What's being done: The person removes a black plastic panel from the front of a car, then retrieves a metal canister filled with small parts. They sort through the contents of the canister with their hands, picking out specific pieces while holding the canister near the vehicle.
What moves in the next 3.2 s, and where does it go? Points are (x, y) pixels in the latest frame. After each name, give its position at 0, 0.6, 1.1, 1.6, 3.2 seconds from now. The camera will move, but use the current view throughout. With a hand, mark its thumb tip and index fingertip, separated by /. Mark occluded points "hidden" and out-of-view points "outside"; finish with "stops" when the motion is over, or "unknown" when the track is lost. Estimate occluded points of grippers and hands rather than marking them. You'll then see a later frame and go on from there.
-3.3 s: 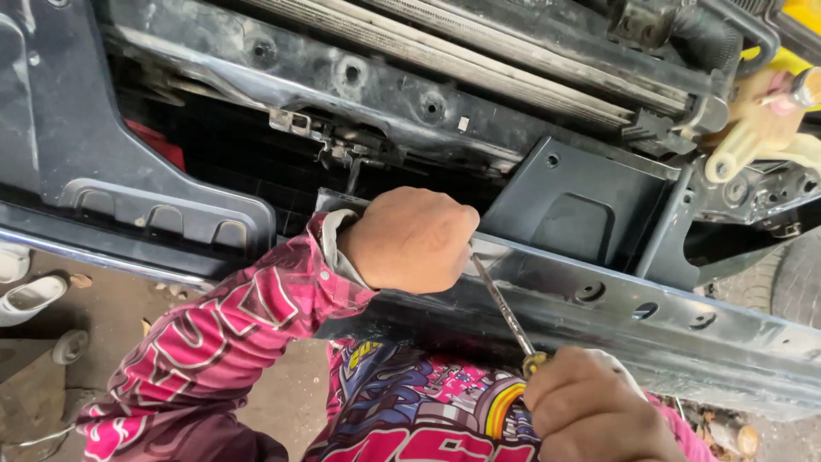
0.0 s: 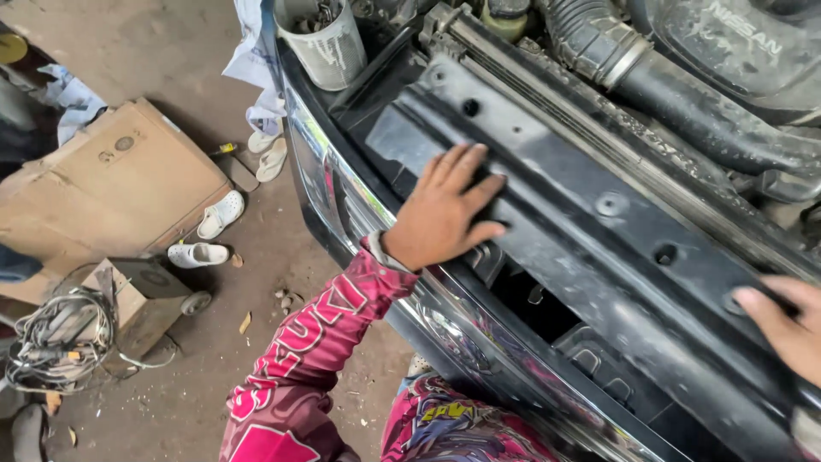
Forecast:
long black plastic panel: (609, 263) (588, 239) (628, 239) (669, 238) (723, 183)
left hand: (506, 230)/(499, 176) (407, 169)/(398, 131) unknown
right hand: (741, 298)/(744, 296) (720, 263)/(732, 263) unknown

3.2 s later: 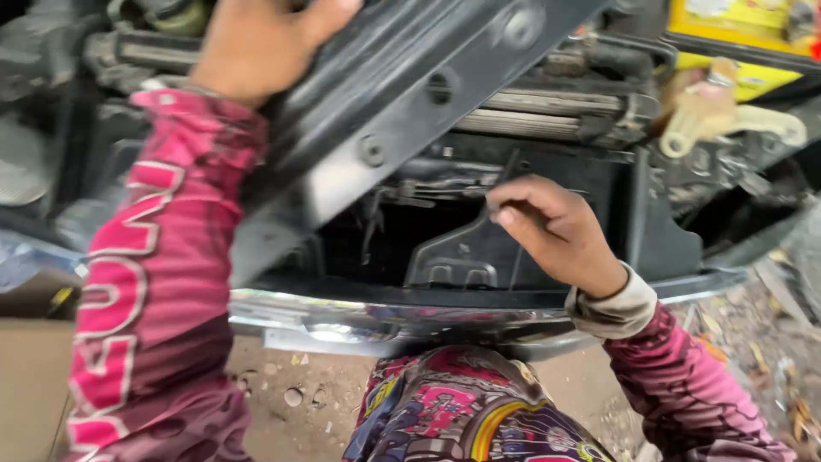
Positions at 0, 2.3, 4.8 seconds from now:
long black plastic panel: (410, 83) (383, 85) (385, 79)
left hand: (348, 6)/outside (208, 176)/(159, 135) (500, 231)/(477, 204)
right hand: (507, 215)/(496, 199) (531, 86)/(532, 71) (501, 91)/(510, 47)

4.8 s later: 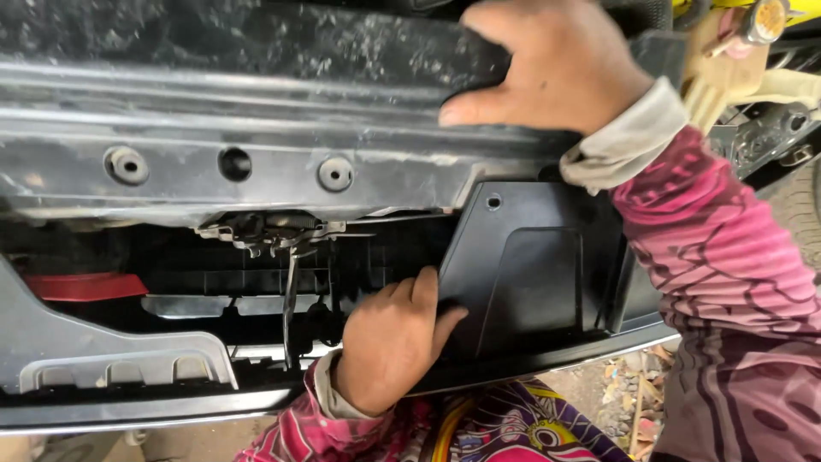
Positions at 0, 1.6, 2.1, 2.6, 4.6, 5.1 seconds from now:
long black plastic panel: (250, 109) hidden (294, 54) (246, 82) (250, 115) (249, 127)

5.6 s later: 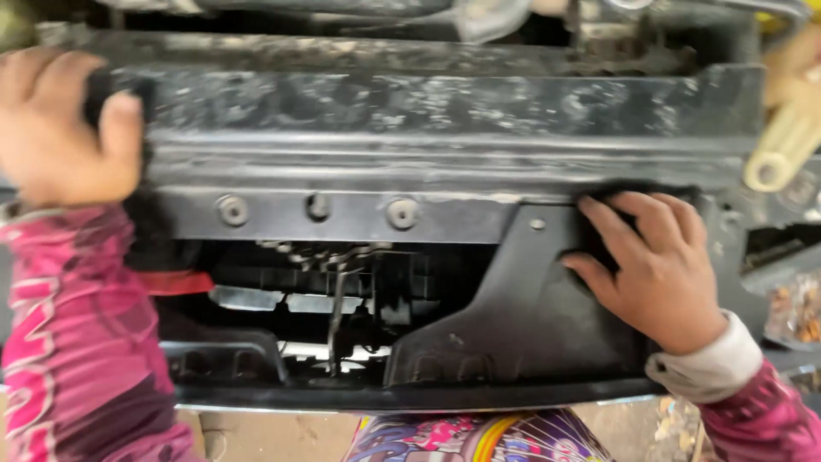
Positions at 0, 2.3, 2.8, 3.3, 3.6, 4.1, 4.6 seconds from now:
long black plastic panel: (327, 141) hidden hidden (324, 131) (320, 118) (325, 107) (330, 99)

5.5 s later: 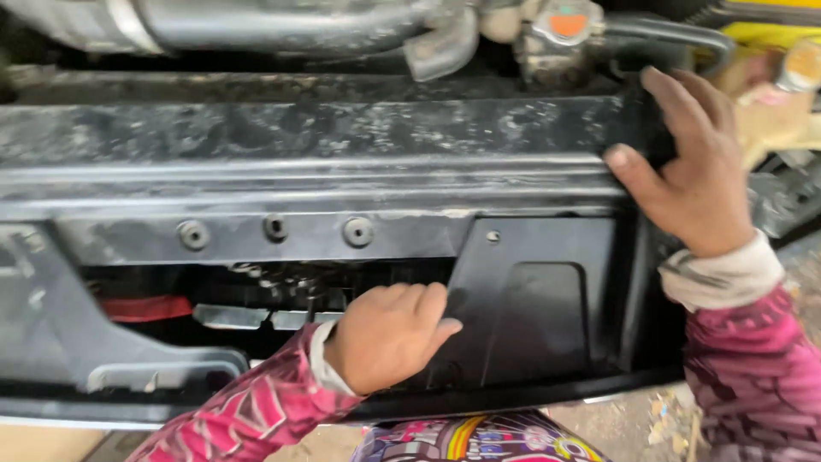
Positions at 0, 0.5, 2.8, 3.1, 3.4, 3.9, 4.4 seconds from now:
long black plastic panel: (282, 173) (299, 157) (281, 151) (315, 110) (308, 117) (315, 114) (303, 123)
left hand: (456, 332)/(430, 308) (288, 258)/(226, 173) (283, 287)/(190, 206) (291, 264)/(213, 178) (297, 243)/(231, 151) (312, 222)/(247, 130) (306, 217)/(246, 130)
right hand: (607, 155)/(664, 77) (624, 159)/(633, 135) unknown

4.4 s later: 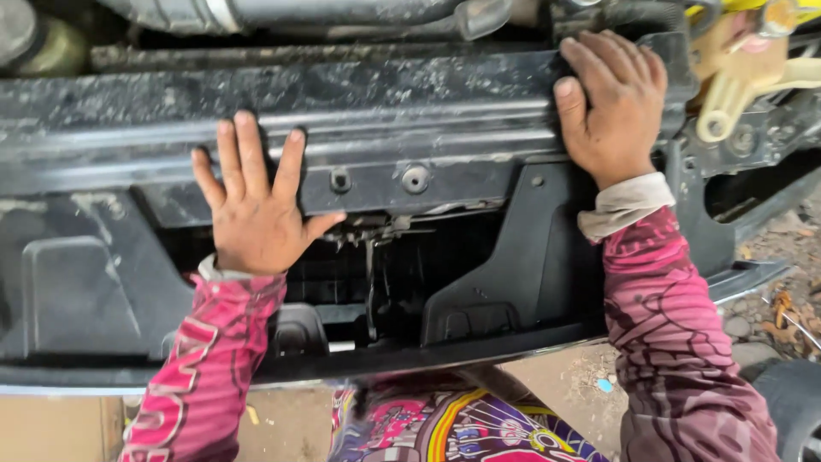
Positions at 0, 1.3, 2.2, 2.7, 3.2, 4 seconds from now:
long black plastic panel: (333, 128) (335, 88) (308, 89) (299, 94) stops
grey metal canister of small parts: hidden outside outside outside outside (114, 400)
left hand: (345, 207)/(292, 127) (316, 111)/(194, 57) (19, 165)/outside outside outside (177, 424)/outside
right hand: (561, 83)/(567, 51) (506, 346)/(514, 282) (540, 271)/(550, 233) (525, 288)/(531, 256) (534, 290)/(543, 262) (171, 433)/(119, 413)

